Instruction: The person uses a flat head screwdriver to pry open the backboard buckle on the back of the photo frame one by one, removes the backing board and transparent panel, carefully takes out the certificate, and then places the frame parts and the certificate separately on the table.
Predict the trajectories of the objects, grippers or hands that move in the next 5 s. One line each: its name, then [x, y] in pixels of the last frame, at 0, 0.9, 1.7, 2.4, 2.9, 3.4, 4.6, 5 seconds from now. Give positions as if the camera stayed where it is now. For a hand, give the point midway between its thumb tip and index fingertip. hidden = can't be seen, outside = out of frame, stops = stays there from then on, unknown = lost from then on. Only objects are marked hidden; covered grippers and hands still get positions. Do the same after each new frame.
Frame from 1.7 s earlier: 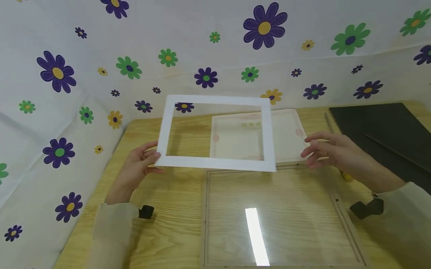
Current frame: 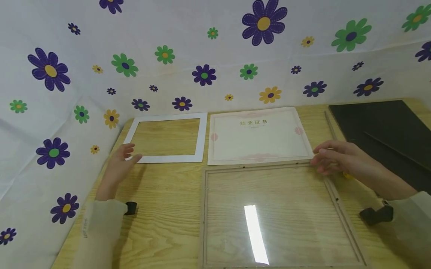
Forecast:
transparent panel: [276, 213] [276, 213] [270, 208] [272, 207] [271, 201] [267, 185] [252, 146] [226, 133]
left hand: [141, 149] [200, 171] [208, 160] [214, 162] [216, 159] [206, 152] [196, 156] [180, 147]
right hand: [315, 152] [307, 157] [308, 159] [306, 161] [308, 158] [312, 156] [303, 141] [294, 140]

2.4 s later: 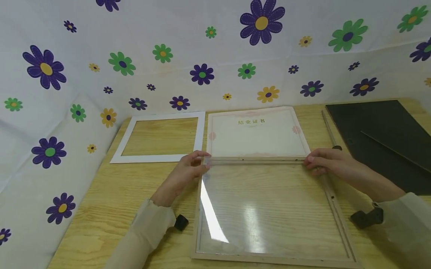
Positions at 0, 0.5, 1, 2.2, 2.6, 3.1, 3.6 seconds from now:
transparent panel: [269, 205] [269, 200] [265, 184] [250, 145] [224, 132] [171, 133] hidden
left hand: [211, 161] [214, 158] [204, 151] [194, 155] [178, 146] [124, 144] unknown
right hand: [303, 160] [305, 157] [309, 155] [300, 140] [292, 139] [299, 143] unknown

